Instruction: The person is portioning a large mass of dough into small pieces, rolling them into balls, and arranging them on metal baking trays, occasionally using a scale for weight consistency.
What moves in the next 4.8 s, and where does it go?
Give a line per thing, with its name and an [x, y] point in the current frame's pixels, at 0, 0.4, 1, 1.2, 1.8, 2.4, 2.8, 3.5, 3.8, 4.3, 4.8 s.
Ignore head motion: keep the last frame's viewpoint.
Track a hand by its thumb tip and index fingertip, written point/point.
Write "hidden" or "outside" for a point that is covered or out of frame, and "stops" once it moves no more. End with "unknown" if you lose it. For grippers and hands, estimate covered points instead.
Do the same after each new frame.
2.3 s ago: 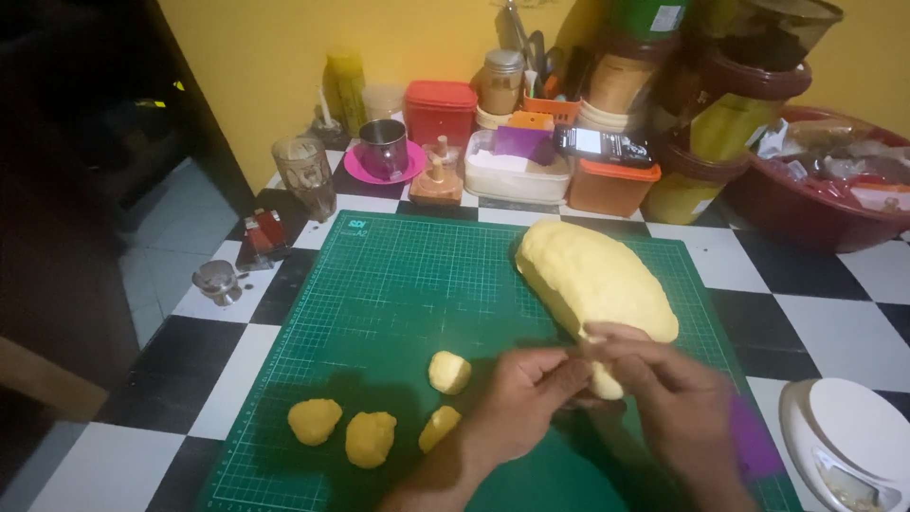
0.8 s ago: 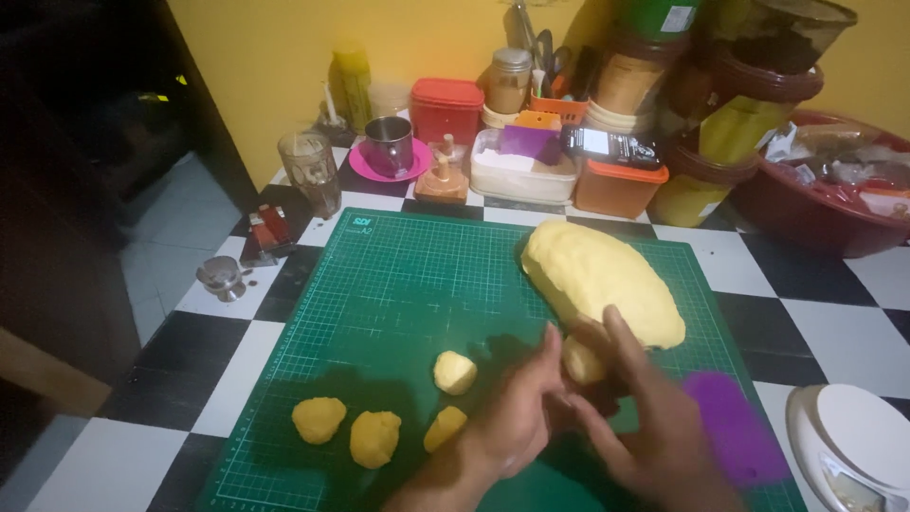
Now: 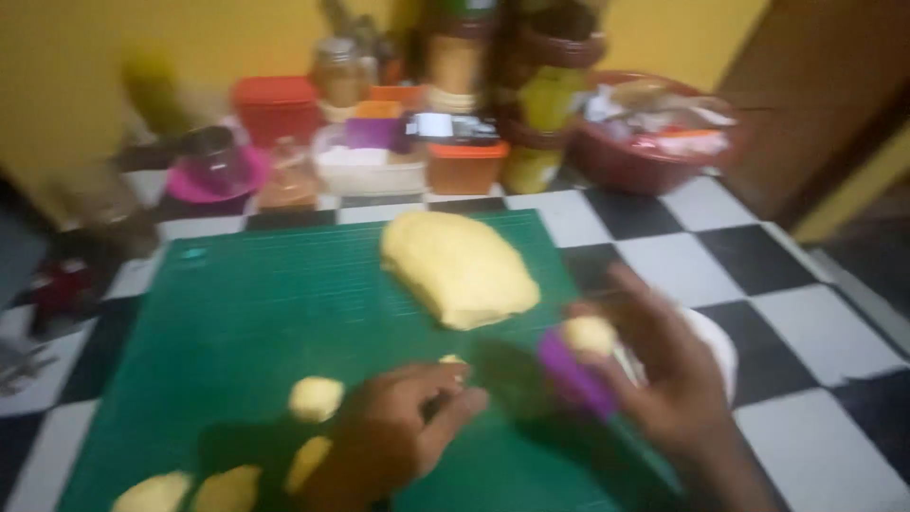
yellow dough ball: [589, 336] [701, 330] [710, 325] [710, 325] [703, 328] stops
small dough scrap: [452, 364] [452, 364] [452, 364] [452, 364] [452, 364] [452, 364] [500, 410] [463, 418] [459, 423] [483, 416] [491, 415]
purple plastic dough scraper: [574, 373] [574, 373] [574, 373] [574, 373] [574, 373] [572, 357] [589, 381] [508, 385] [495, 383] [560, 374] [558, 381]
left hand: [479, 405]/[466, 384] [476, 394]/[484, 344] [479, 402]/[471, 357] [466, 389]/[460, 335] [473, 400]/[469, 347] [473, 412]/[470, 366] [497, 423]/[505, 405] [465, 429]/[466, 330] [458, 431]/[462, 332] [485, 403]/[486, 370] [519, 455]/[519, 368]
right hand: [586, 359]/[614, 275] [699, 335]/[715, 282] [827, 323]/[824, 296] [832, 328]/[828, 298] [685, 346]/[717, 311] [554, 393]/[588, 340] [579, 443]/[605, 348] [495, 429]/[520, 339] [487, 425]/[492, 337] [573, 364]/[586, 310] [579, 364]/[572, 369]

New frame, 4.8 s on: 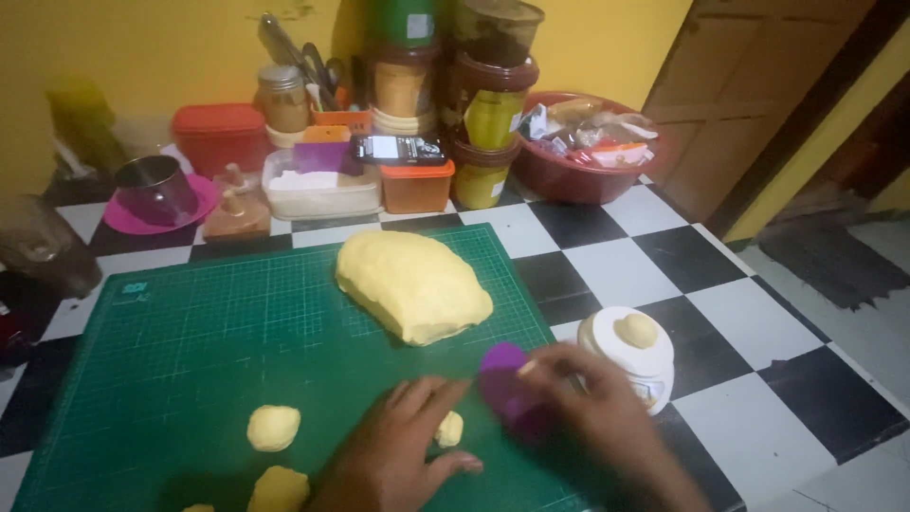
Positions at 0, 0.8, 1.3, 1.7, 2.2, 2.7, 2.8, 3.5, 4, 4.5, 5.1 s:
yellow dough ball: [636, 330] [636, 330] [636, 330] [636, 330] [640, 314] [408, 364] [400, 366] [411, 370] [422, 379] [406, 379] [432, 372]
small dough scrap: [448, 428] [423, 391] [425, 398] [425, 396] [429, 393] [399, 414] [395, 417] hidden hidden hidden hidden
left hand: [476, 465]/[473, 379] [442, 409]/[439, 380] [436, 419]/[433, 384] [443, 421]/[434, 372] [446, 407]/[437, 364] [396, 378]/[401, 348] [392, 387]/[383, 344] [380, 375]/[396, 352] [386, 374]/[409, 351] [390, 376]/[398, 347] [393, 385]/[410, 344]
right hand: [527, 371]/[521, 376] [717, 299]/[708, 289] [749, 309]/[748, 297] [731, 310]/[729, 298] [638, 319]/[648, 312] [450, 337]/[442, 340] [453, 329]/[449, 329] [414, 379]/[413, 357] [407, 378]/[401, 337] [382, 420]/[379, 354] [433, 357]/[407, 382]

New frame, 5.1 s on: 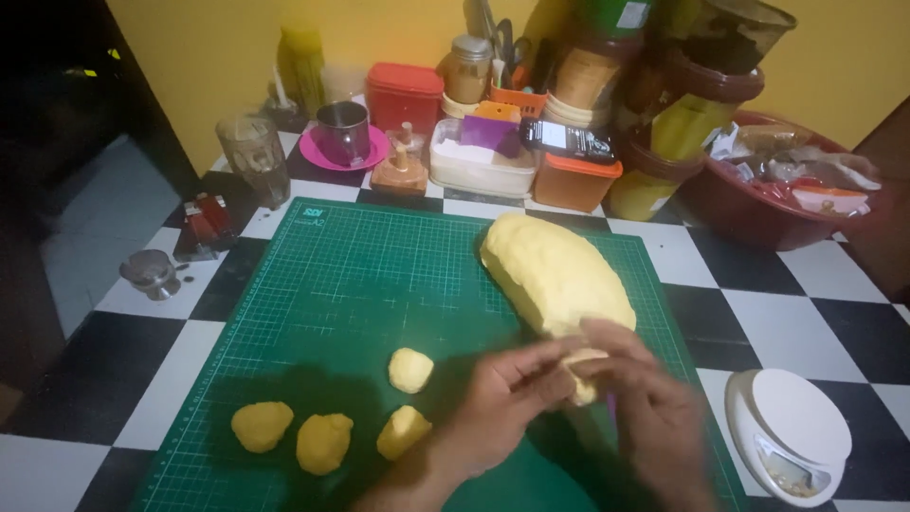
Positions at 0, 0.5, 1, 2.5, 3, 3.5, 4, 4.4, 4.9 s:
yellow dough ball: [583, 374] [578, 382] [577, 387] [582, 391] [571, 380] [580, 377] [583, 395] [576, 382] [584, 393]
left hand: [572, 377]/[585, 341] [566, 372]/[570, 336] [580, 374]/[601, 374] [585, 380]/[603, 370] [561, 371]/[589, 352] [574, 382]/[584, 343] [574, 384]/[596, 360] stops
right hand: [611, 362]/[570, 377] [613, 374]/[574, 371] [597, 370]/[616, 304] [600, 363]/[684, 294] [588, 371]/[556, 337] [609, 381]/[597, 314] [585, 386]/[578, 332] [630, 390]/[589, 351] [585, 388]/[567, 370]

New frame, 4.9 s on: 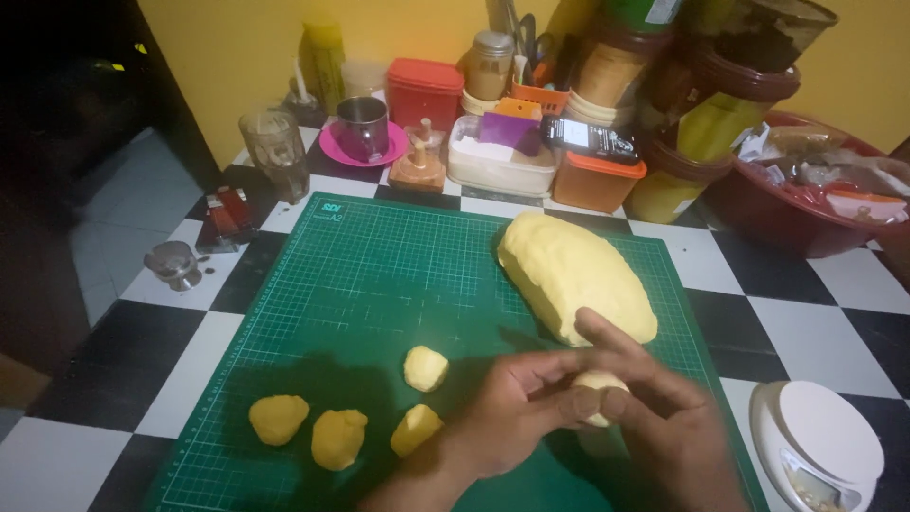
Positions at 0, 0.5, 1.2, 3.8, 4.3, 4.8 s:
yellow dough ball: [600, 397] [588, 390] [573, 373] hidden hidden hidden
left hand: [596, 394]/[613, 359] [586, 359]/[616, 367] [549, 339]/[608, 366] unknown
right hand: [602, 391]/[584, 373] [608, 379]/[599, 336] [570, 421]/[619, 333] unknown

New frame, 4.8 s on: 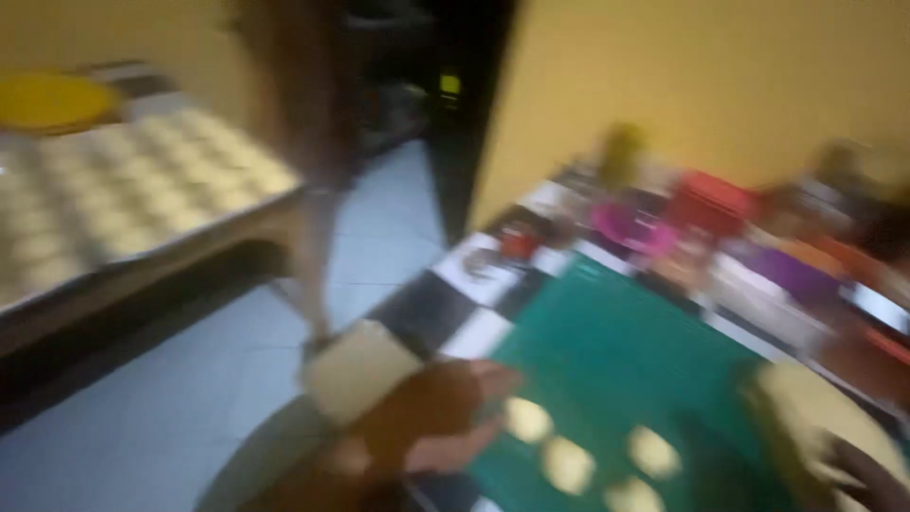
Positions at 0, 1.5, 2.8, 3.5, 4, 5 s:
yellow dough ball: [653, 452] [789, 486] [794, 484] outside outside [809, 492]
left hand: [503, 419]/[519, 379] outside/[844, 461] [820, 478]/[822, 490] outside [875, 507]/outside [869, 505]/[851, 453]

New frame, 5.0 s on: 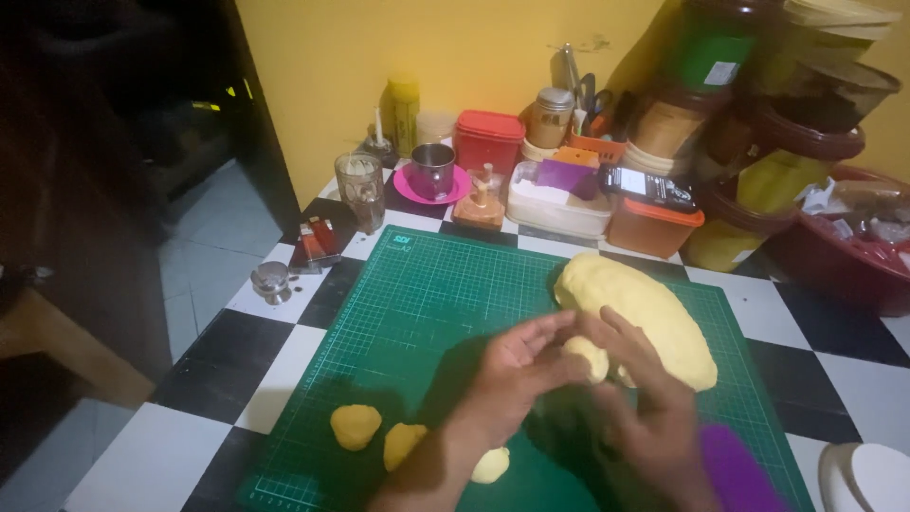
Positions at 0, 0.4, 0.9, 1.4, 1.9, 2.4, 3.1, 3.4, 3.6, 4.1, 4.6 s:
yellow dough ball: [584, 360] [596, 370] [596, 380] [596, 390] [585, 375] [581, 365] [581, 361] [583, 371] [584, 375] [582, 366] outside
left hand: [584, 361]/[581, 318] [594, 365]/[605, 371] [593, 364]/[586, 329] [579, 357]/[605, 375] [581, 344]/[599, 358] [571, 336]/[593, 341] [555, 330]/[605, 352] [570, 342]/[599, 378] [570, 336]/[604, 394] [566, 343]/[579, 366] [635, 461]/[636, 398]
right hand: [603, 376]/[598, 319] [603, 357]/[577, 342] [602, 360]/[567, 350] [617, 357]/[617, 321] [597, 362]/[587, 336] [596, 351]/[597, 321] [557, 391]/[596, 311] [557, 402]/[607, 308] [573, 395]/[607, 322] [585, 393]/[606, 313] outside

